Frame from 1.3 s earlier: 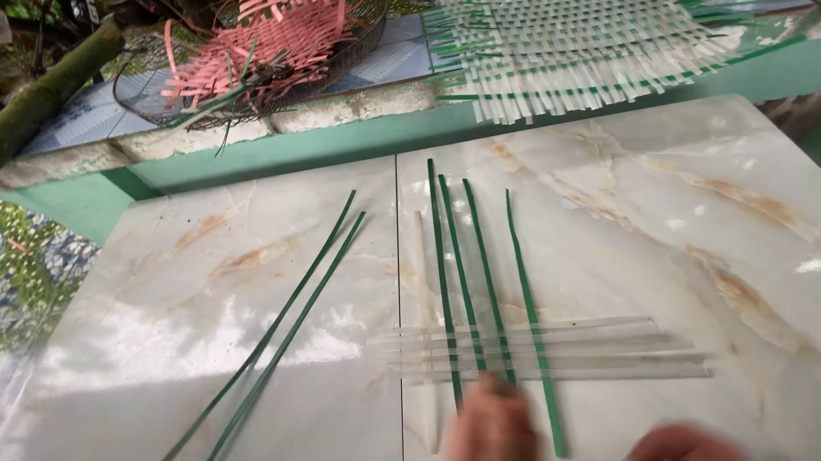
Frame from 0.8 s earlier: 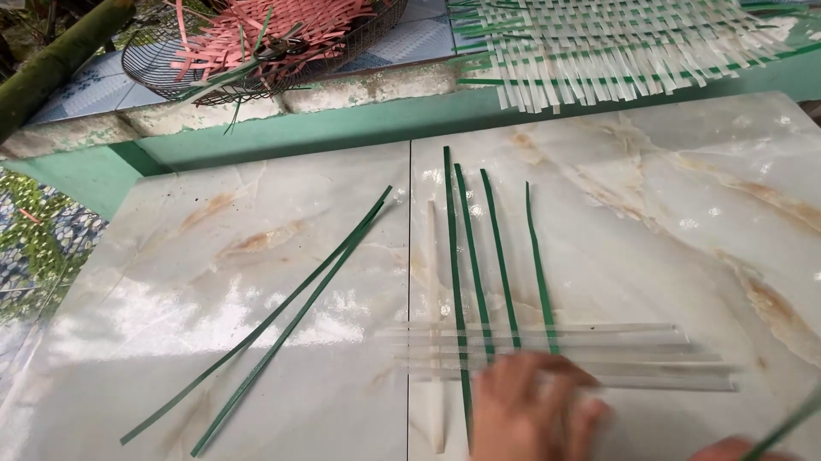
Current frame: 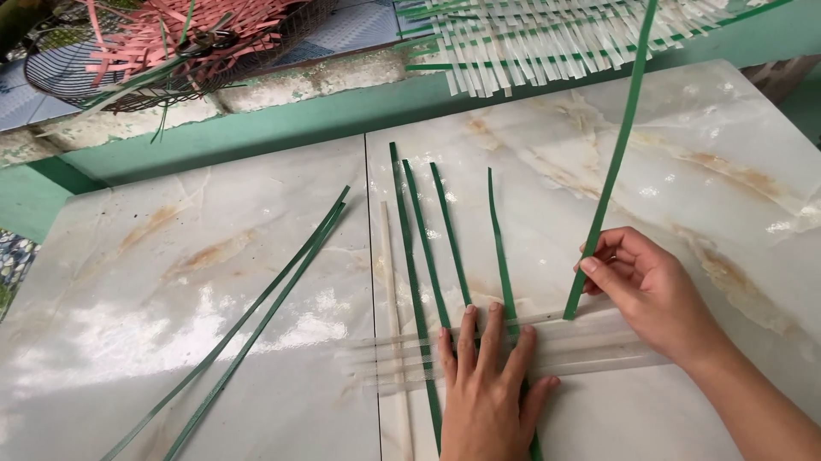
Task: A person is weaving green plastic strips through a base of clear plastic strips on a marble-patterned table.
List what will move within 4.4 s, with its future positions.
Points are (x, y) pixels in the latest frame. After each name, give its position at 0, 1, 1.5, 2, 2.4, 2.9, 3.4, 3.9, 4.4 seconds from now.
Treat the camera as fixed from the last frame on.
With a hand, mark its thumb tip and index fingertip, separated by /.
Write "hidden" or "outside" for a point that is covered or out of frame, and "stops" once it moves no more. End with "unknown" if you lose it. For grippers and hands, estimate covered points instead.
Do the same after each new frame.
green plastic strip: (621, 147) (581, 167) (582, 170) (595, 170) (592, 170) (597, 174) (584, 195) (610, 185) (619, 178)
left hand: (557, 374)/(530, 329) (545, 370)/(550, 337) (547, 369)/(551, 339) (546, 364)/(550, 339) (545, 368)/(550, 343) (544, 371)/(552, 355) stops
right hand: (585, 265)/(587, 263) (582, 264)/(585, 263) (580, 268)/(590, 273) (597, 266)/(604, 270) (600, 268)/(607, 271) (613, 268)/(615, 267) (597, 269)/(600, 269) (611, 280)/(621, 287) (620, 279)/(628, 283)

